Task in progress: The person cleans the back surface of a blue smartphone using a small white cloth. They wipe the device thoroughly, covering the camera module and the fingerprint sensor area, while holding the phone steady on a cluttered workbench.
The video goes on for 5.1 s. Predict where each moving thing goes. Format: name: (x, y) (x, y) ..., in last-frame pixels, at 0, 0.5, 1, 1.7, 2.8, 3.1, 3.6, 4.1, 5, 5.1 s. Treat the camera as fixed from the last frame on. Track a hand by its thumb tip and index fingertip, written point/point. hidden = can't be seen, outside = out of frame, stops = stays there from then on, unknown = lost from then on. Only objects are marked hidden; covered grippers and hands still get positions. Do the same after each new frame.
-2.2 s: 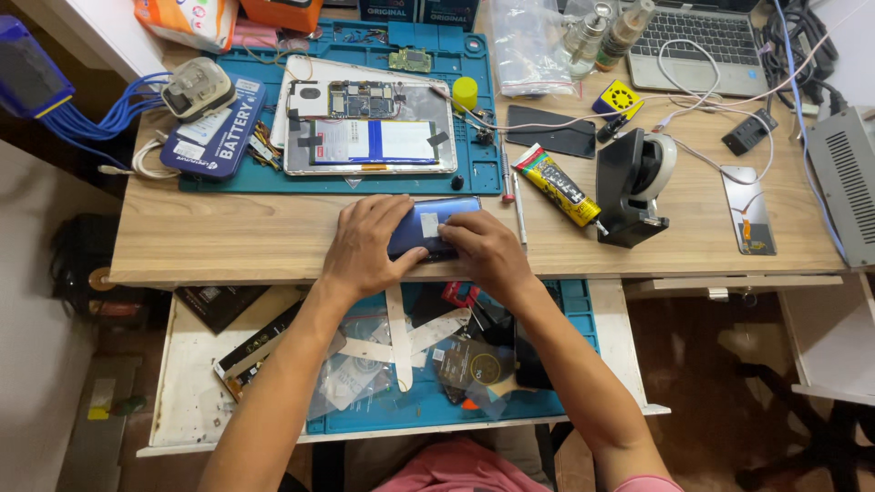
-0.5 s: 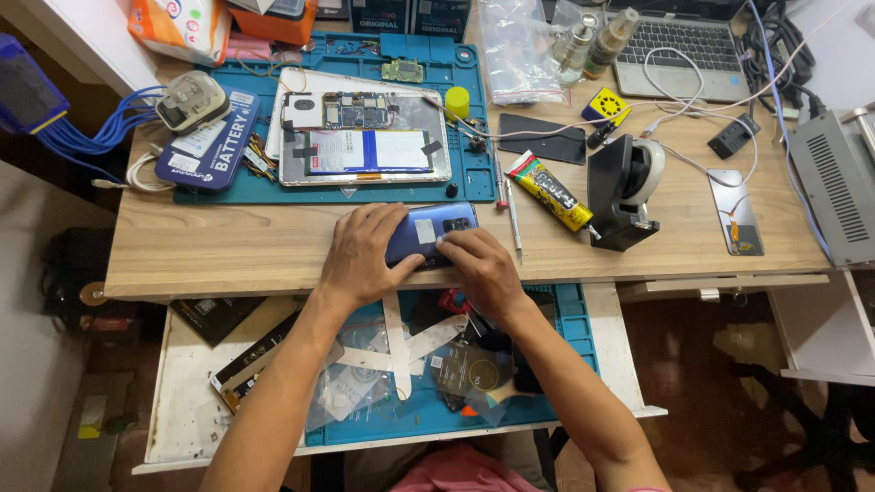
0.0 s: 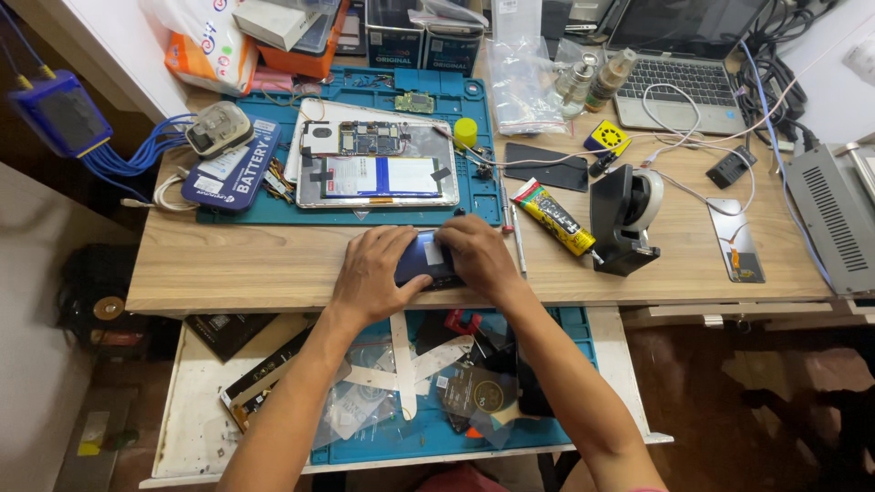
right hand: (448, 234)/(436, 240) (476, 216)/(463, 221) (499, 226)/(490, 225) (488, 243)/(476, 246) (492, 260)/(481, 260) (485, 260)/(475, 259) (468, 251)/(456, 256) (466, 239)/(456, 244) (469, 246)/(456, 250) (463, 223)/(453, 227)

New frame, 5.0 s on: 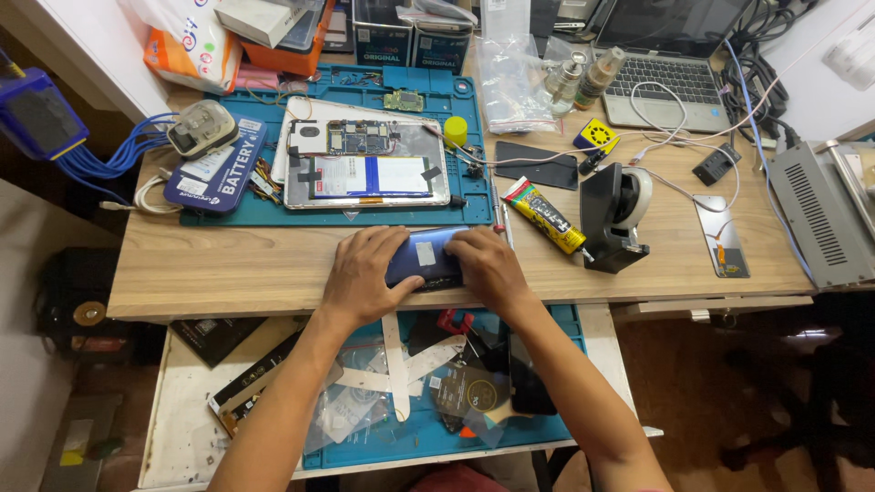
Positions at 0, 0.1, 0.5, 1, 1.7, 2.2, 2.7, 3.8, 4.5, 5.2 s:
right hand: (460, 246)/(447, 250) (453, 223)/(443, 227) (457, 231)/(446, 235) (480, 236)/(472, 237) (482, 239)/(479, 236) (472, 239)/(463, 241) (468, 245)/(459, 245) (451, 265)/(445, 262) (443, 266)/(434, 262) (452, 279)/(442, 277)

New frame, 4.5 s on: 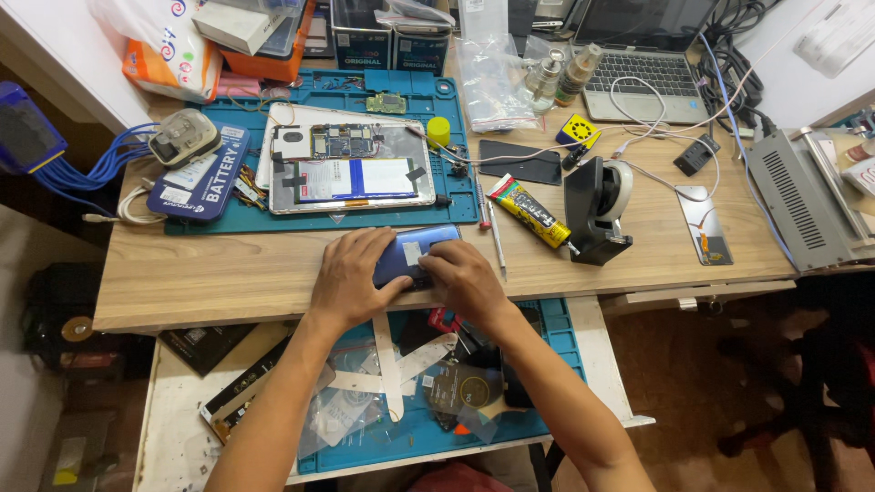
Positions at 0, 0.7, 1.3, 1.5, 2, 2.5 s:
small white cloth: (421, 260) (434, 268) (437, 282) (443, 273) (459, 247) hidden
right hand: (430, 265)/(420, 262) (438, 277)/(429, 275) (440, 295)/(434, 293) (477, 258)/(470, 255) (465, 248)/(456, 248) (465, 244)/(455, 245)

